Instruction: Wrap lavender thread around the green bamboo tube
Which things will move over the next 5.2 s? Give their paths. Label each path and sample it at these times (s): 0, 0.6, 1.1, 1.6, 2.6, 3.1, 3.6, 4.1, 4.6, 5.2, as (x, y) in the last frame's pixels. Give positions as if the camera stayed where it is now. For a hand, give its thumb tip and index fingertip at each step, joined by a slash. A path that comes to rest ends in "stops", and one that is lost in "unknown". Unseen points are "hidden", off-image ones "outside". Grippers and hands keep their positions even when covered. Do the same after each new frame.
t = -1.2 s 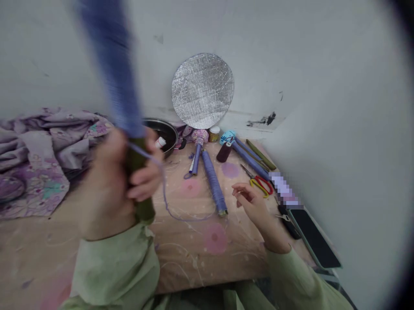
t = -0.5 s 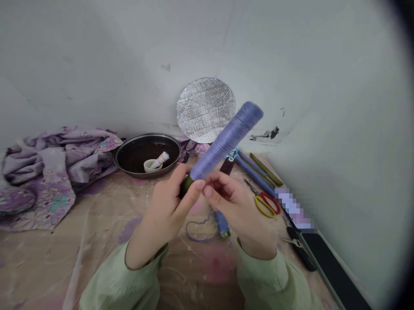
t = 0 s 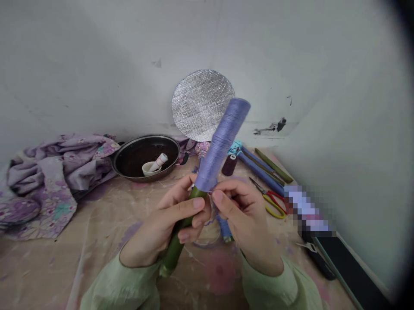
green bamboo tube half wrapped in lavender thread: (208, 177) (217, 173) (212, 183) (217, 179) (226, 173) (223, 174) (224, 178) (225, 182) (237, 172) (234, 170)
left hand: (205, 200)/(210, 191) (213, 193)/(217, 200) (205, 189)/(213, 193) (209, 191)/(214, 192) (218, 196)/(218, 178) (212, 196)/(217, 182) (207, 192)/(219, 191) (204, 194)/(220, 198) (226, 205)/(220, 183) (217, 198)/(216, 182)
right hand: (211, 191)/(212, 196) (217, 194)/(224, 199) (218, 190)/(222, 199) (220, 191)/(222, 197) (223, 188)/(220, 180) (222, 190)/(227, 197) (224, 192)/(224, 198) (225, 192)/(219, 180) (224, 186)/(222, 192) (231, 188)/(234, 194)

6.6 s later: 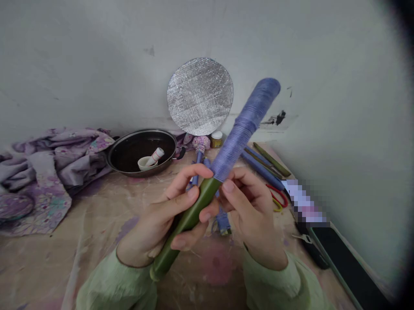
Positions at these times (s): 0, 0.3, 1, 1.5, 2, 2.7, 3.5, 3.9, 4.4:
green bamboo tube half wrapped in lavender thread: (220, 171) (222, 171) (227, 175) (220, 163) (209, 163) (210, 168) (211, 180) (238, 153) (233, 159)
left hand: (198, 187)/(211, 177) (197, 190)/(210, 184) (199, 189)/(217, 178) (211, 181)/(211, 205) (200, 172)/(200, 207) (200, 184)/(194, 216) (204, 229)/(214, 249) (213, 194)/(216, 171) (216, 198)/(216, 171)
right hand: (223, 182)/(220, 186) (229, 181)/(227, 189) (226, 187)/(213, 170) (208, 186)/(200, 182) (208, 189)/(211, 195) (208, 185)/(211, 195) (197, 214)/(193, 205) (218, 173)/(219, 175) (231, 187)/(225, 175)

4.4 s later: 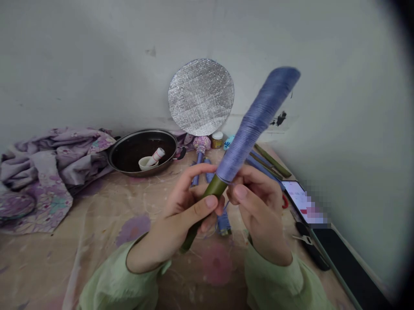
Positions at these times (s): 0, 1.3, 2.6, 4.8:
green bamboo tube half wrapped in lavender thread: (235, 158) (227, 159) (219, 169) (244, 153)
left hand: (218, 197)/(217, 171) (211, 184)/(219, 203) (205, 179)/(203, 222) (218, 200)/(228, 174)
right hand: (233, 187)/(226, 175) (217, 188)/(224, 202) (216, 194)/(226, 206) (219, 178)/(220, 177)

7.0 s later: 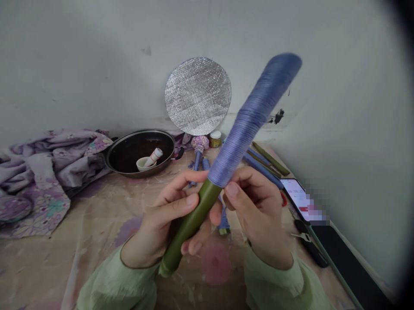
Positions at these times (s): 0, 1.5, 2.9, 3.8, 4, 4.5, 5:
green bamboo tube half wrapped in lavender thread: (226, 165) (232, 157) (224, 164) (229, 164) (234, 168) (243, 156) (236, 156)
left hand: (194, 193)/(211, 180) (215, 200)/(216, 164) (202, 195)/(216, 170) (197, 192)/(220, 187) (197, 196)/(219, 200) (213, 202)/(209, 167) (216, 204)/(215, 169)
right hand: (223, 183)/(226, 193) (223, 177)/(219, 169) (229, 178)/(229, 187) (222, 182)/(224, 182) (222, 190)/(214, 178) (218, 178)/(214, 179) (225, 182)/(224, 187)

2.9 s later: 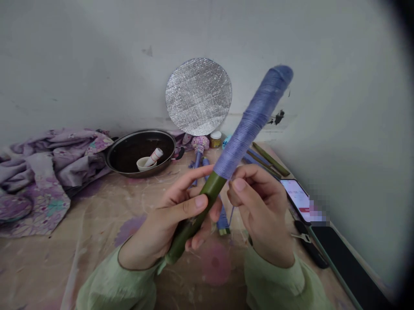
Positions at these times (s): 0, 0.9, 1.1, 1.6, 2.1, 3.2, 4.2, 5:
green bamboo tube half wrapped in lavender thread: (226, 164) (232, 163) (236, 167) (245, 155) (238, 155) (228, 164) (231, 160) (231, 160)
left hand: (204, 194)/(218, 169) (199, 191)/(223, 186) (199, 195)/(221, 199) (214, 201)/(211, 166) (218, 204)/(218, 168) (199, 192)/(217, 177) (220, 198)/(224, 176) (224, 199)/(216, 184)
right hand: (231, 177)/(231, 187) (225, 182)/(226, 181) (224, 189)/(216, 177) (221, 177)/(216, 179) (227, 181)/(226, 187) (226, 182)/(228, 188) (225, 180)/(230, 191) (220, 179)/(228, 193)

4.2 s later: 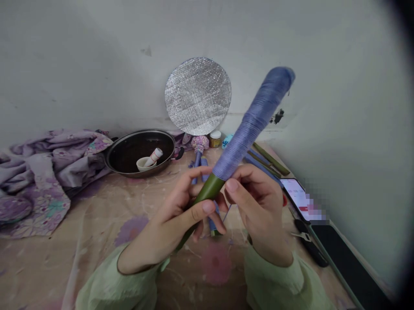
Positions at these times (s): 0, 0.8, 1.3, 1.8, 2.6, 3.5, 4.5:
green bamboo tube half wrapped in lavender thread: (230, 160) (229, 159) (226, 160) (228, 161) (223, 169) (222, 168) (218, 177)
left hand: (218, 198)/(222, 176) (223, 199)/(214, 184) (213, 192)/(218, 180) (225, 213)/(214, 182) (212, 195)/(220, 177) (204, 192)/(214, 176) (203, 194)/(217, 186)

